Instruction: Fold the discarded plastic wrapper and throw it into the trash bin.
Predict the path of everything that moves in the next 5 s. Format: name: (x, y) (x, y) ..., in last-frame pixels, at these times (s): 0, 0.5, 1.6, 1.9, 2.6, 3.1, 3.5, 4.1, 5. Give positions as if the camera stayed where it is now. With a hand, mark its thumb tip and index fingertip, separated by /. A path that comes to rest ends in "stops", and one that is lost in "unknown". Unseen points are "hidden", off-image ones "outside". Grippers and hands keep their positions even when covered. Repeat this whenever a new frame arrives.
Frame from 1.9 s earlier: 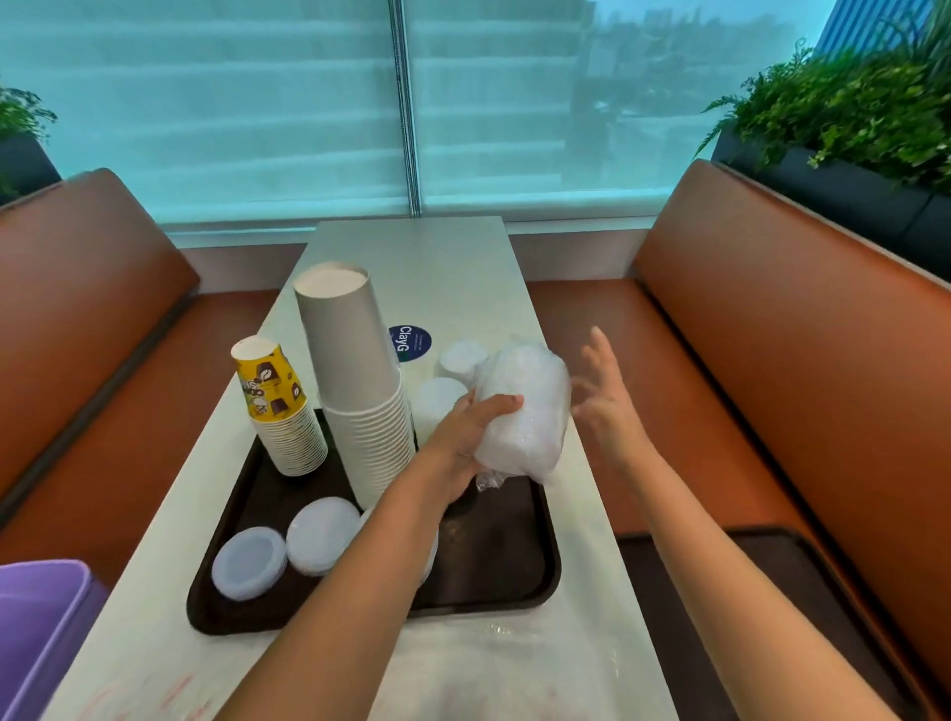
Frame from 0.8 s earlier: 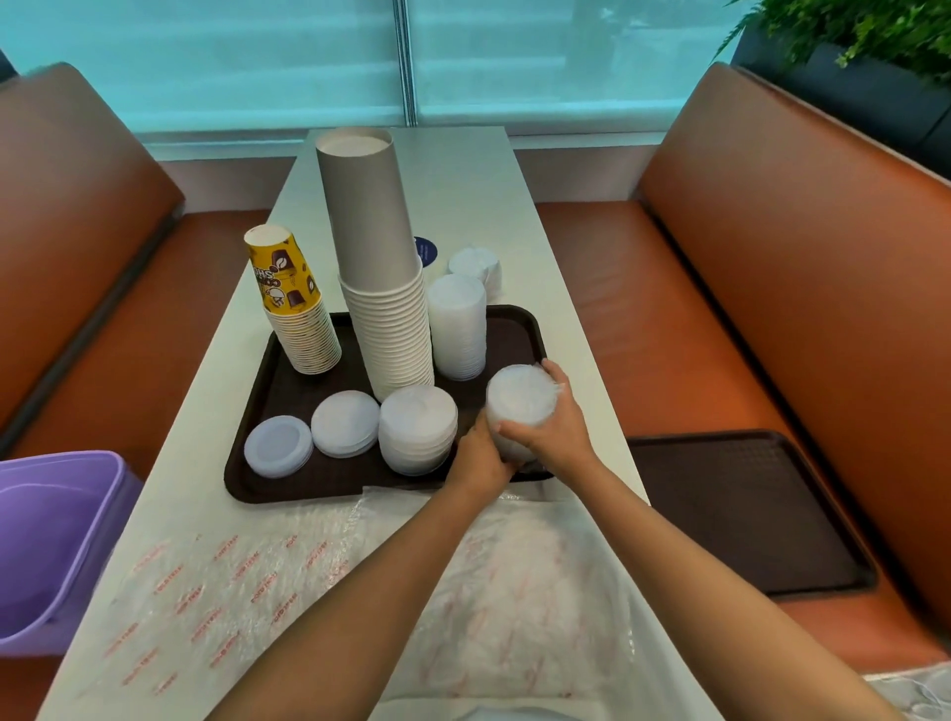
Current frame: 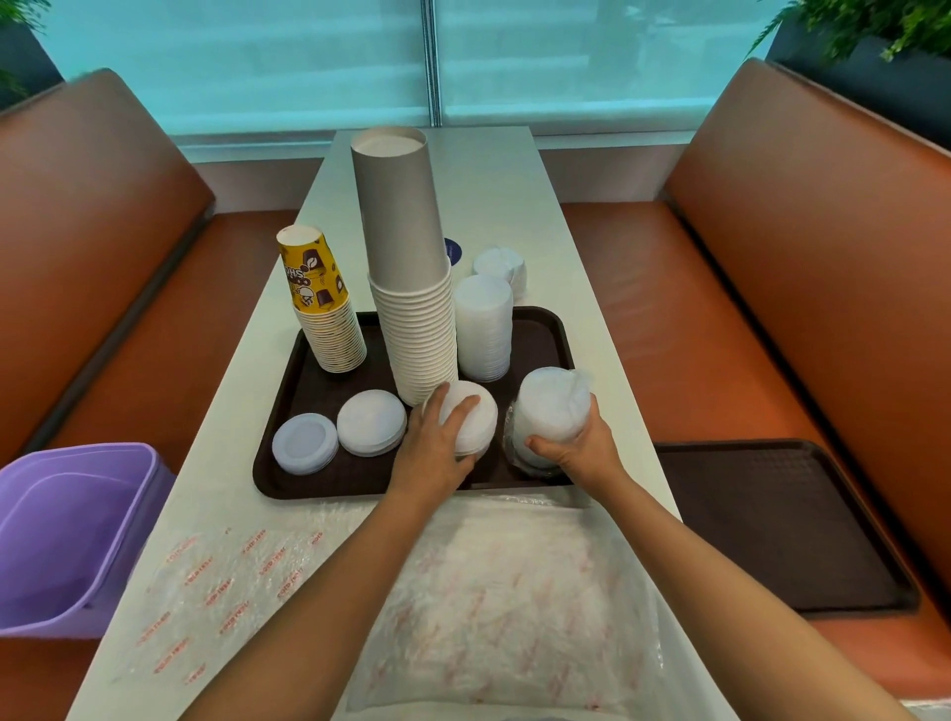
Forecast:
medium stack of wide white lids: (467, 418) (506, 389) (495, 386) stops
short stack of white lids: (371, 422) (371, 422) (431, 442) (427, 453) stops
few small translucent lids: hidden hidden hidden hidden hidden hidden hidden (557, 403) (427, 396)
left hand: (474, 452)/(469, 393) (489, 421)/(502, 372) (451, 461)/(440, 433) (518, 435)/(491, 390) (545, 473)/(525, 418) (530, 475)/(516, 415) (528, 398)/(522, 371) (562, 403)/(543, 370) (416, 407)/(420, 379)
right hand: (524, 444)/(561, 390) (532, 454)/(568, 399) (528, 455)/(591, 378) (518, 463)/(563, 400) (536, 457)/(567, 414) (515, 449)/(572, 380) (519, 459)/(558, 402) (517, 461)/(554, 410) (520, 460)/(559, 401)

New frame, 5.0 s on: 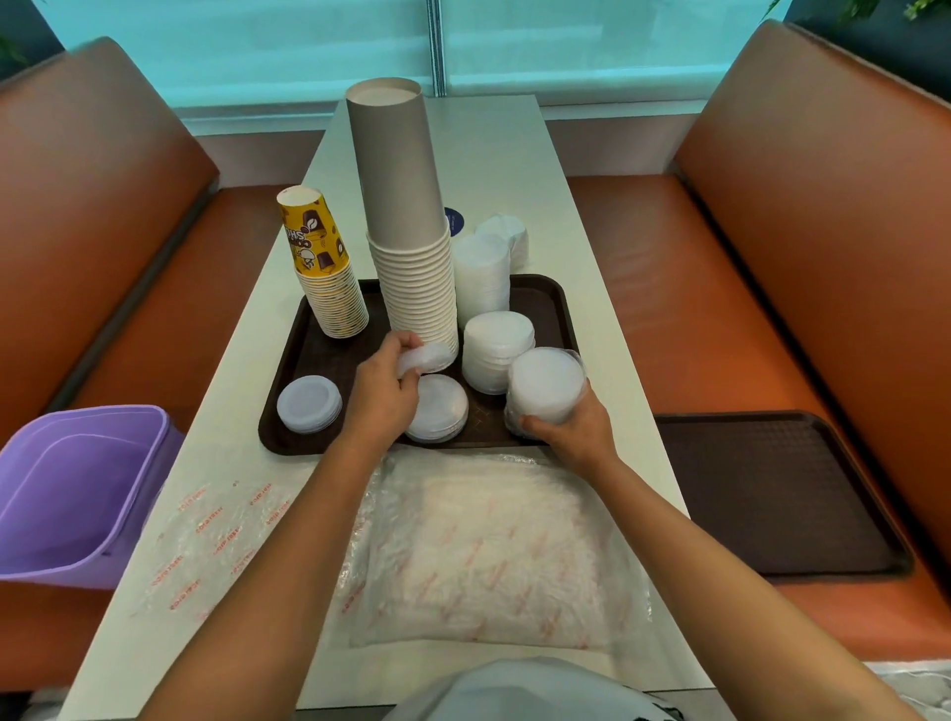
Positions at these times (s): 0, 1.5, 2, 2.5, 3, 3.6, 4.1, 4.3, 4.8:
stack of small translucent lids: (309, 404) (309, 404) (311, 390) (360, 404) (348, 409) stops
few small translucent lids: (425, 357) (420, 391) (317, 383) hidden hidden hidden hidden hidden hidden
few small translucent lids: hidden hidden hidden hidden (546, 378) (549, 379) (545, 377) (456, 325) (355, 395)
left hand: (414, 367)/(417, 340) (432, 409)/(409, 361) (341, 403)/(309, 364) (390, 426)/(367, 374) (550, 374)/(544, 338) (560, 391)/(542, 344) (541, 377)/(535, 347) (443, 334)/(440, 311) (365, 432)/(359, 393)

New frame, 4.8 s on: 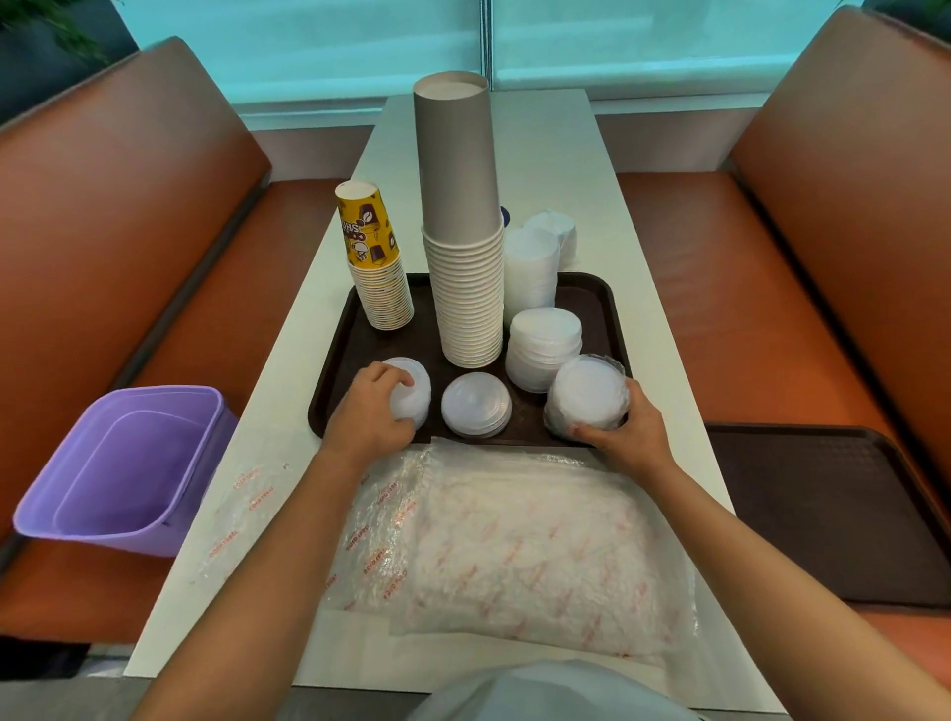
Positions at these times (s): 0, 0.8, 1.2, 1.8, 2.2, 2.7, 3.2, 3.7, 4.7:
clear plastic lid sleeve: (585, 397) (583, 397) (591, 402) (583, 405) (582, 405) (585, 405) (591, 410) (521, 425) (457, 407)
few small translucent lids: hidden hidden hidden hidden hidden hidden hidden (504, 412) (434, 360)
left hand: (411, 423)/(407, 384) (447, 389)/(418, 322) (598, 405)/(593, 357) (590, 412)/(576, 353) (592, 416)/(579, 356) (586, 421)/(565, 368) (587, 419)/(552, 362) (508, 449)/(520, 368) (416, 355)/(427, 336)
right hand: (571, 429)/(603, 378) (569, 429)/(604, 375) (560, 438)/(593, 375) (612, 406)/(613, 414) (577, 436)/(593, 380) (616, 417)/(593, 387) (631, 419)/(575, 388) (523, 426)/(497, 395) (456, 396)/(460, 377)

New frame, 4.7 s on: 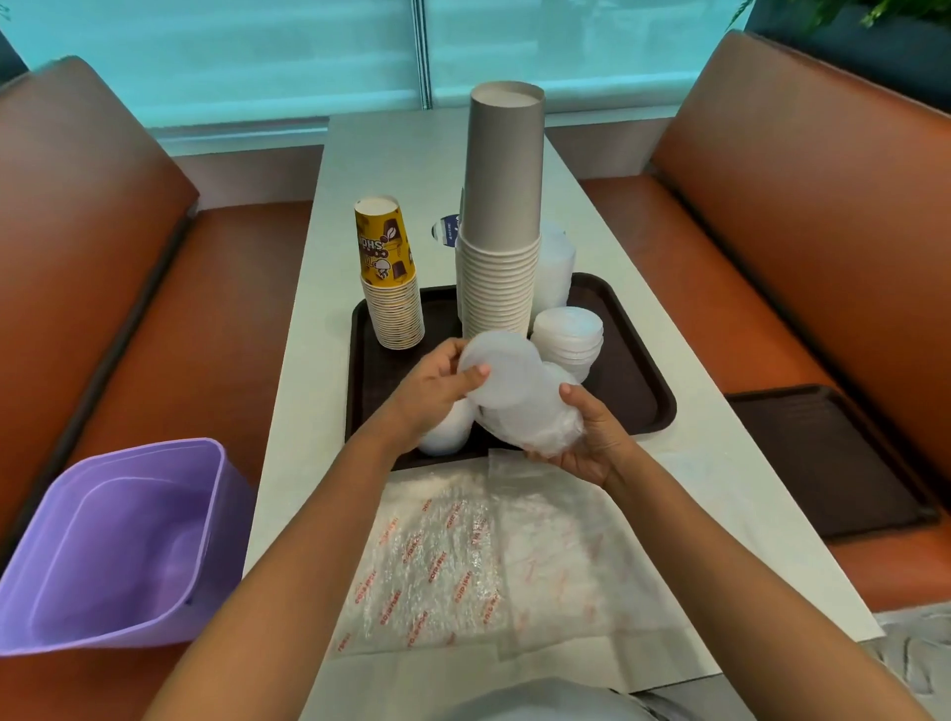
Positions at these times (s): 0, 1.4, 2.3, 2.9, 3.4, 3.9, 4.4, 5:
clear plastic lid sleeve: (536, 412) (549, 404) (567, 426) (589, 407) (582, 414) (577, 400) (574, 403) (585, 409)
few small translucent lids: (499, 369) (450, 403) hidden hidden hidden hidden hidden hidden
few small translucent lids: hidden hidden hidden (564, 393) (542, 381) (440, 373) (442, 379) hidden
left hand: (483, 365)/(486, 346) (447, 442)/(460, 370) (571, 432)/(574, 379) (582, 411)/(578, 358) (544, 375)/(534, 339) (431, 390)/(439, 352) (472, 411)/(451, 327) (582, 402)/(585, 373)
right hand: (555, 398)/(518, 383) (571, 396)/(542, 384) (581, 378)/(540, 403) (610, 382)/(550, 377) (602, 394)/(556, 379) (592, 383)/(560, 385) (596, 380)/(559, 384) (585, 373)/(550, 380)

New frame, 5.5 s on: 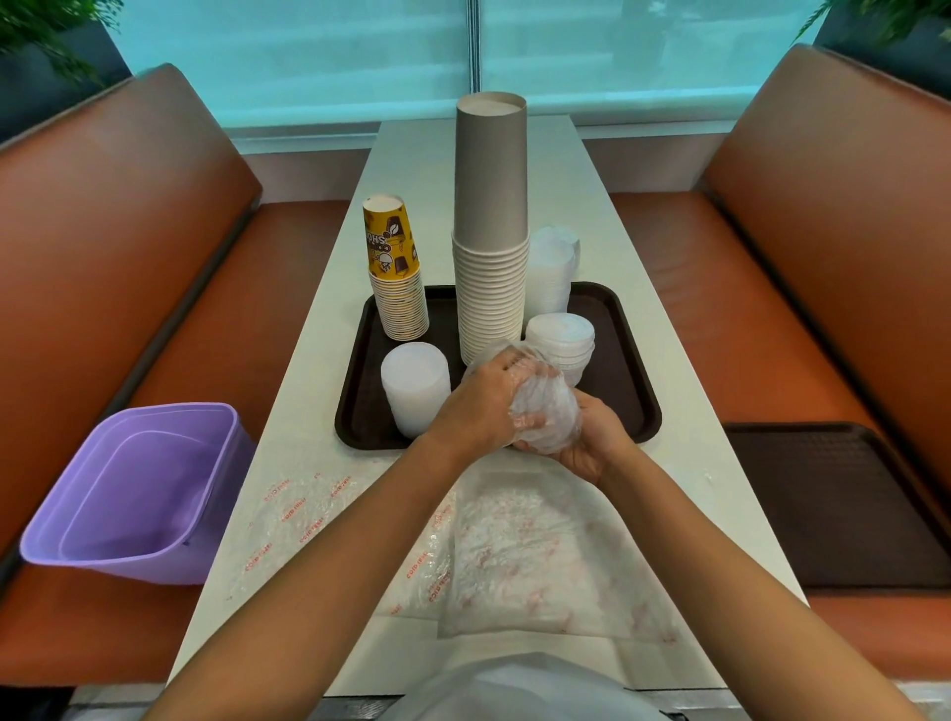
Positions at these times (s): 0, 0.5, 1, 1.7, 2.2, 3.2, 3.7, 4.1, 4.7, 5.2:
clear plastic lid sleeve: (541, 403) (545, 398) (555, 392) (552, 386) (543, 379) (591, 421) (570, 403) (581, 421) (546, 442) (560, 436)
few small translucent lids: (542, 410) (515, 375) (420, 351) (422, 353) hidden hidden hidden hidden hidden hidden
left hand: (550, 413)/(544, 355) (515, 374)/(510, 345) (417, 383)/(425, 342) (428, 409)/(439, 328) (531, 390)/(524, 383) (580, 398)/(572, 382) (521, 366)/(508, 377) (592, 388)/(593, 342) (435, 350)/(437, 344) (446, 390)/(450, 388)
right hand: (552, 390)/(520, 390) (562, 383)/(528, 385) (577, 388)/(542, 393) (580, 386)/(546, 385) (593, 356)/(536, 376) (600, 377)/(607, 379) (630, 378)/(634, 382) (595, 373)/(601, 379) (646, 434)/(626, 424) (670, 418)/(693, 419)

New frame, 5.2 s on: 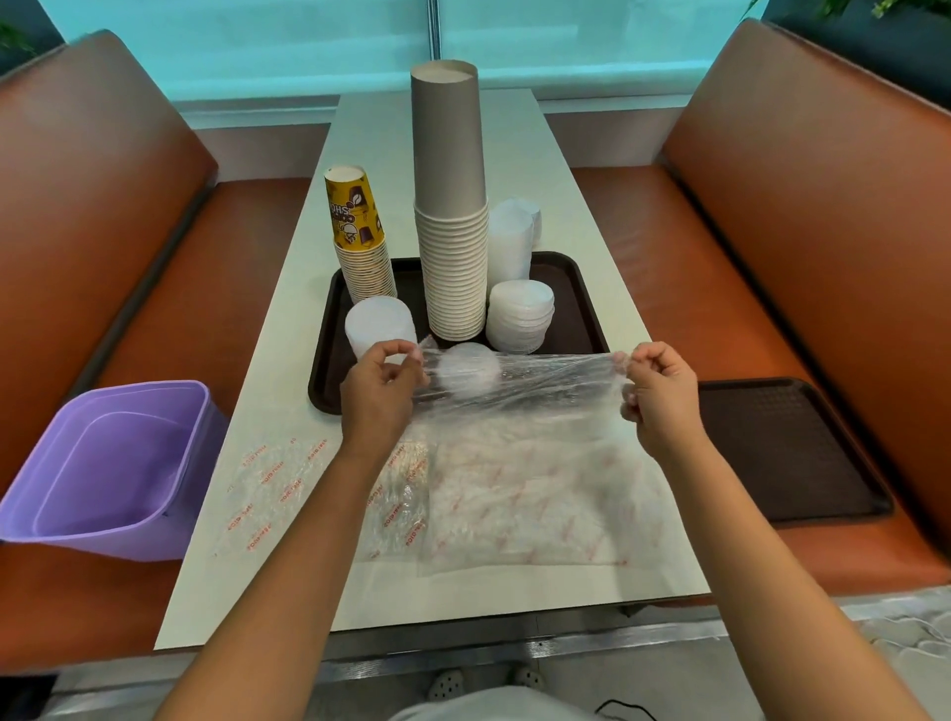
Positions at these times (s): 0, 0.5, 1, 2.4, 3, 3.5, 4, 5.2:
clear plastic lid sleeve: (520, 387) (515, 393) (513, 441) (511, 436) (542, 454) (508, 460) (504, 458) hidden
left hand: (413, 349)/(417, 346) (402, 381)/(400, 367) (422, 405)/(433, 406) (408, 407)/(409, 418) (424, 424)/(423, 407) (481, 517)/(456, 440) (449, 488)/(420, 430) (579, 170)/(563, 155)
right hand: (619, 367)/(637, 365) (595, 395)/(598, 383) (534, 389)/(547, 368) (598, 401)/(587, 388) (481, 488)/(467, 446) (542, 462)/(537, 422) (573, 453)/(587, 419) (591, 229)/(588, 228)

